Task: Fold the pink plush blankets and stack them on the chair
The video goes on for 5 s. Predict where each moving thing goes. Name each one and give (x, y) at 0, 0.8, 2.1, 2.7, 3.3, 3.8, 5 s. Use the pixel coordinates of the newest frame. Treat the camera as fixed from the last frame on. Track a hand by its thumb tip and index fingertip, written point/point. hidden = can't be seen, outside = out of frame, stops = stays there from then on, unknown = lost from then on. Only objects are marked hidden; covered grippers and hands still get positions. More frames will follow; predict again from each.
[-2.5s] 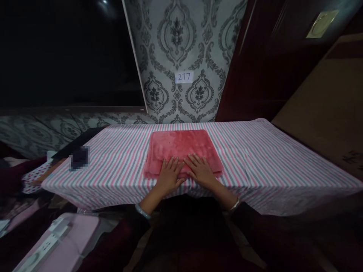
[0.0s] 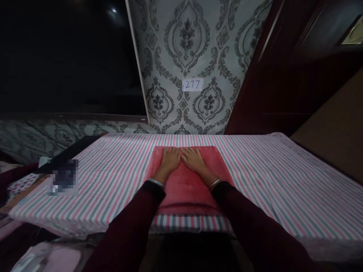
left hand: (179, 154)/(179, 150) (170, 173)/(168, 159) (138, 204)/(150, 187) (184, 217)/(186, 196) (199, 221)/(201, 198) (190, 188)/(200, 180) (210, 156)/(215, 150)
right hand: (183, 155)/(181, 150) (204, 170)/(203, 160) (237, 210)/(224, 192) (196, 215)/(192, 194) (185, 179)/(181, 165) (185, 184)/(180, 170) (206, 190)/(197, 177)

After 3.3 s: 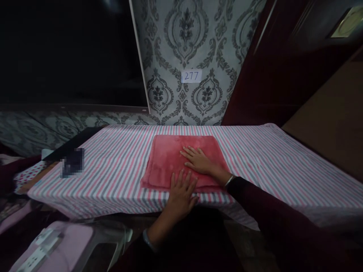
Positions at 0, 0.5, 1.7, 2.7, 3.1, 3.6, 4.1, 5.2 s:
left hand: (196, 197)/(198, 178) (189, 169)/(197, 162) (206, 143)/(211, 138) (199, 147)/(203, 142) (172, 150)/(177, 145) (172, 151)/(177, 145) (171, 172)/(167, 157) (161, 184)/(161, 168)
right hand: (184, 163)/(180, 152) (184, 167)/(179, 156) (202, 170)/(194, 161) (199, 189)/(189, 173) (160, 178)/(154, 165) (161, 206)/(151, 188) (178, 162)/(177, 150) (217, 190)/(216, 172)

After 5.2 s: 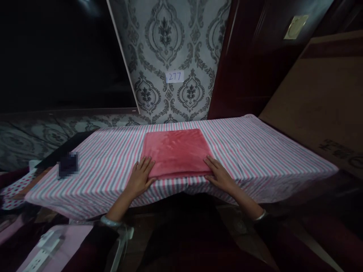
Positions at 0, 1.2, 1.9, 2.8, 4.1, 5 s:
folded pink plush blanket: (177, 152) (181, 160) (179, 163) (181, 158) stops
left hand: (155, 175)/(154, 161) (153, 129)/(151, 127) (168, 142)/(164, 137) (167, 161)/(165, 151) (171, 185)/(173, 166) (155, 172)/(154, 159)
right hand: (205, 175)/(203, 159) (202, 126)/(201, 124) (187, 140)/(187, 136) (193, 157)/(193, 149) (198, 174)/(192, 161) (207, 161)/(205, 151)

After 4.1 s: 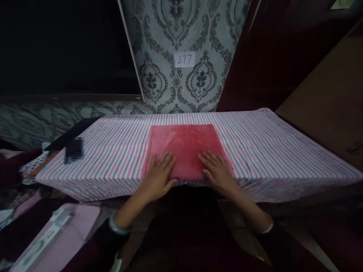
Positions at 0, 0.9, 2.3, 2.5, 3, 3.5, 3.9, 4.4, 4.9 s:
folded pink plush blanket: (185, 150) (185, 152) (184, 154) (185, 146) (181, 136) (182, 149) (179, 152) (179, 150) (179, 149)
left hand: (173, 179)/(176, 159) (157, 164)/(157, 151) (158, 126)/(158, 130) (155, 117)/(152, 117) (139, 141)/(139, 135) (154, 142)/(157, 132) (169, 133)/(164, 127) (163, 134)/(157, 128) (176, 159)/(174, 146)
right hand: (202, 170)/(197, 156) (212, 156)/(211, 146) unknown

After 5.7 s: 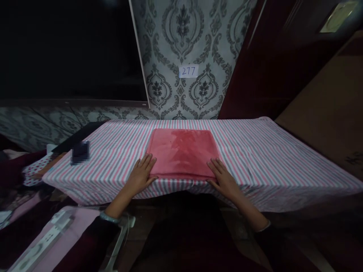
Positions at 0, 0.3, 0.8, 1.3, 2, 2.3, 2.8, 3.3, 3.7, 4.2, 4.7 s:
folded pink plush blanket: (183, 153) (182, 153) (182, 152) (184, 156) (182, 157) (182, 154) (182, 153) (182, 152) (182, 152) (195, 136) (195, 155)
left hand: (155, 176)/(155, 160) (153, 175)/(158, 160) (180, 180)/(184, 167) (175, 130)/(174, 126) (165, 134)/(160, 131) (171, 141)/(166, 131) (174, 164)/(172, 152) (152, 174)/(157, 160) (145, 170)/(153, 158) unknown
right hand: (208, 178)/(206, 163) (212, 176)/(206, 163) (188, 179)/(186, 165) (188, 129)/(188, 126) (190, 136)/(190, 133) (188, 142)/(186, 136) (189, 157)/(188, 149) (210, 178)/(208, 163) (220, 175)/(212, 161) (255, 107)/(251, 99) (218, 123)/(218, 119)

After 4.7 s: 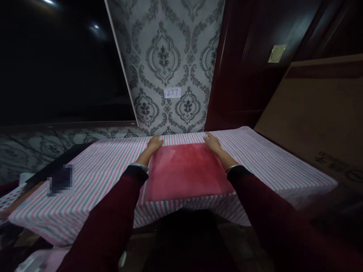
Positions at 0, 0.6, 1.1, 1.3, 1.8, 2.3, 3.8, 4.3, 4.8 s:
folded pink plush blanket: (186, 170) (186, 172) (183, 172) (182, 172) (183, 173) (184, 170) (184, 173) (184, 172) (181, 128)
left hand: (168, 141)/(166, 136) (177, 156)/(175, 149) (157, 152)/(156, 151) (152, 148)/(153, 154) (157, 147)/(153, 150) (155, 166)/(154, 171) (164, 150)/(161, 149) (161, 147)/(159, 149) unknown
right hand: (204, 137)/(204, 133) (190, 155)/(190, 148) (191, 155)/(191, 149) (191, 155)/(190, 149) (191, 155)/(191, 148) (194, 156)/(193, 150) (199, 148)/(199, 146) (207, 146)/(208, 144) (216, 125)/(218, 115)

